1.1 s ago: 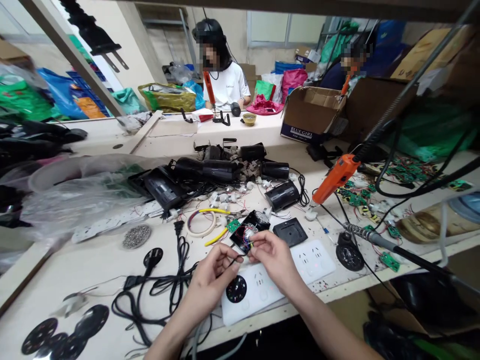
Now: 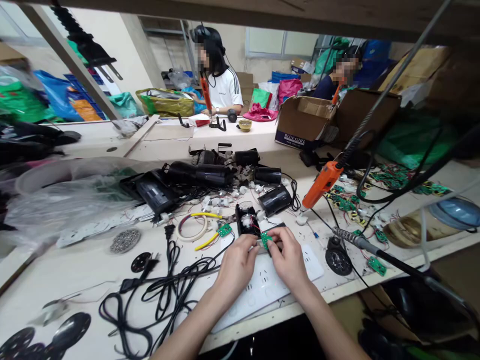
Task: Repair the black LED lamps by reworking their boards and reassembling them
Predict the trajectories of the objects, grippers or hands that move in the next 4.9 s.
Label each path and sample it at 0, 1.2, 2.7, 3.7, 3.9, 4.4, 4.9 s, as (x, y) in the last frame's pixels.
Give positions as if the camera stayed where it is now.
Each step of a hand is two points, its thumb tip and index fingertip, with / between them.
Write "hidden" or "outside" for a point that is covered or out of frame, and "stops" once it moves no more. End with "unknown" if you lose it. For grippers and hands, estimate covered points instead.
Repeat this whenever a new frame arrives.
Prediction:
black rectangular cover plate: (275, 230) (267, 242) stops
soldering iron: (383, 255) (383, 255) hidden (308, 281) (308, 281) (304, 286) (316, 292)
left hand: (257, 245)/(262, 249) (256, 252)/(255, 256) (251, 253)/(254, 257) stops
right hand: (271, 241)/(267, 239) (284, 244)/(277, 241) unknown

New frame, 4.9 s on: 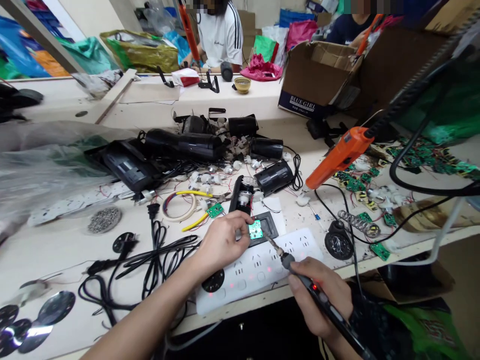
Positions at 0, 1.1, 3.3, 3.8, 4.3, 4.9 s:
soldering iron: (313, 288) (457, 293) (412, 275) stops
clear bottle with blue lid: (439, 217) (439, 217) hidden hidden (202, 348) (163, 218)
right hand: (295, 276)/(291, 268) (412, 258)/(411, 260) outside/(312, 310) unknown

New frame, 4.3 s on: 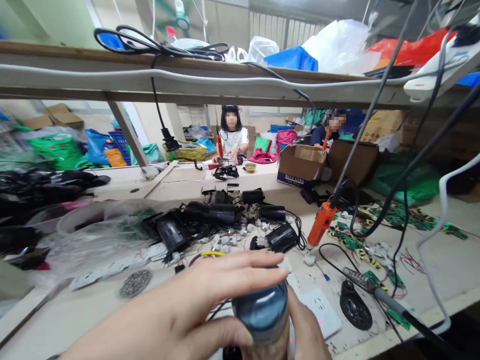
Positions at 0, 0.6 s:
clear bottle with blue lid: (263, 318) (226, 257)
left hand: (263, 333)/(283, 272) (232, 216)/(221, 213)
right hand: (245, 347)/(257, 296) (210, 291)/(234, 254)

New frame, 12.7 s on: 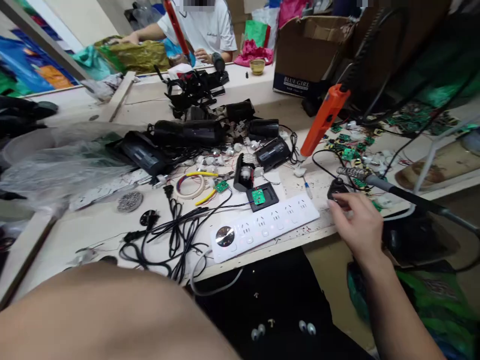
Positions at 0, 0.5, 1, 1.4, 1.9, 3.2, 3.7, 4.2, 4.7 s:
small green circuit board: (259, 197) (259, 197) (259, 197) (259, 197) (259, 197) (259, 197) (255, 198) (249, 190) (244, 191)
right hand: (331, 201)/(330, 197) (289, 169)/(299, 167) (303, 166)/(298, 166) (298, 151)/(302, 149) (303, 155)/(307, 151) (265, 176)/(262, 177) (263, 196)/(258, 189) (257, 188)/(250, 180) (251, 186)/(242, 185)

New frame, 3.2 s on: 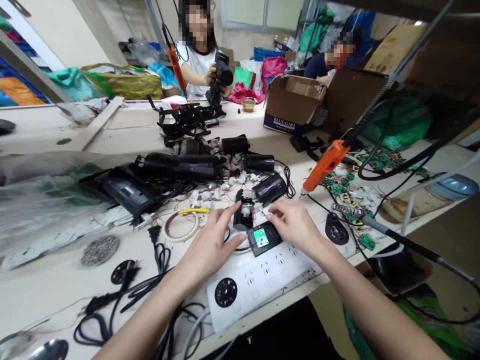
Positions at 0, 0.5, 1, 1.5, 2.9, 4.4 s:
black lamp housing: (244, 212) (244, 208) (242, 209) (240, 209) (241, 207) (87, 263)
small green circuit board: (261, 237) (260, 237) (253, 229) (248, 231) hidden hidden
black power cord with plug: (146, 290) (146, 290) (146, 290) (146, 290) (146, 290) (139, 325)
left hand: (242, 232)/(241, 204) (243, 213)/(234, 198) (237, 216)/(230, 206) (230, 234)/(227, 220) (240, 221)/(234, 196) (114, 266)/(103, 253)
right hand: (270, 214)/(268, 216) (268, 235)/(263, 227) (262, 227)/(254, 218) (255, 224)/(246, 224) (251, 220)/(244, 224) (157, 245)/(159, 251)

